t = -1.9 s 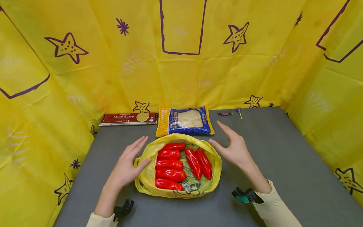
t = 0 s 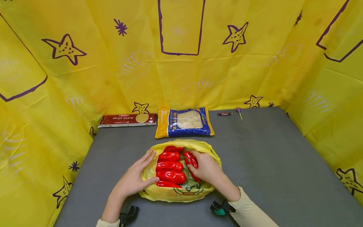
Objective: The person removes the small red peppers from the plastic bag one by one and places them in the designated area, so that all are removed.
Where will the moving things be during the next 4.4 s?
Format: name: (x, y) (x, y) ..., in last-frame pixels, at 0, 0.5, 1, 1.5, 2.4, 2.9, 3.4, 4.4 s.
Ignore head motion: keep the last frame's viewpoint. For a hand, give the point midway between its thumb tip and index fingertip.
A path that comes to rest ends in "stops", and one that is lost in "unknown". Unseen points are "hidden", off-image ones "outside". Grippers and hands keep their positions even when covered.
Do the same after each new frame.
small red pepper: (191, 163) (191, 161) (192, 163) (191, 168) (200, 155) (219, 139) (225, 139) (225, 141)
right hand: (187, 162) (188, 159) (190, 159) (187, 162) (196, 146) (218, 132) (225, 133) (225, 134)

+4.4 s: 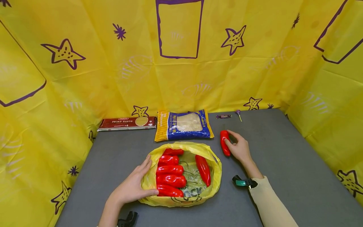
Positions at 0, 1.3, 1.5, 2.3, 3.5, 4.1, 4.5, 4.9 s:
right hand: (225, 136) (227, 134) (227, 134) (225, 135) (212, 137) (186, 167) (191, 167) (194, 162)

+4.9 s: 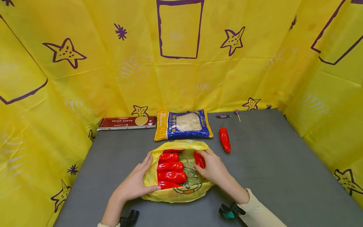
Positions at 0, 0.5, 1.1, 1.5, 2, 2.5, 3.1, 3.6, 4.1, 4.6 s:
small red pepper: (200, 161) (197, 162) (197, 162) (197, 163) (196, 165) (195, 169) (195, 170) (204, 158) (221, 145) (237, 136)
right hand: (193, 161) (194, 163) (194, 162) (193, 162) (192, 164) (190, 168) (190, 168) (200, 155) (219, 141) (237, 132)

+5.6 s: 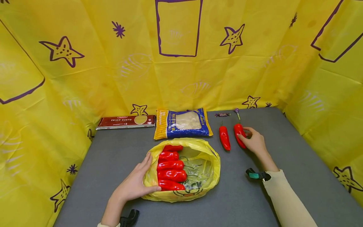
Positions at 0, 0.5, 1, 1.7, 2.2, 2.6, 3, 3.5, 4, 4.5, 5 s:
right hand: (240, 132) (241, 132) (242, 132) (244, 130) (226, 129) (198, 144) (178, 162) (172, 187) (173, 193) (177, 195) (178, 191)

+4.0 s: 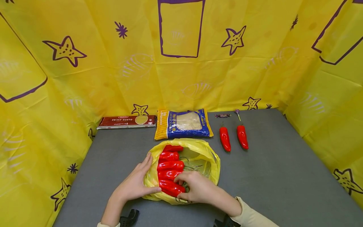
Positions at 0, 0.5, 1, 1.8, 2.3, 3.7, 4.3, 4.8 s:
small red pepper: (171, 188) (171, 189) (173, 187) (176, 180) (180, 173) (205, 156) (221, 148) (240, 143)
right hand: (173, 193) (177, 195) (178, 191) (180, 178) (183, 169) (208, 142) (225, 133) (244, 127)

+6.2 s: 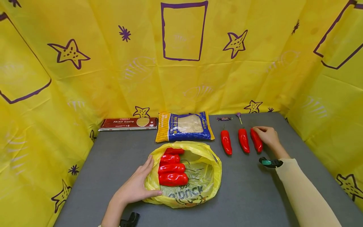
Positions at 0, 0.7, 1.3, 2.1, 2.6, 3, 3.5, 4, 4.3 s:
right hand: (254, 128) (256, 131) (255, 131) (255, 131) (251, 127) (225, 138) (188, 159) (177, 175) (180, 182)

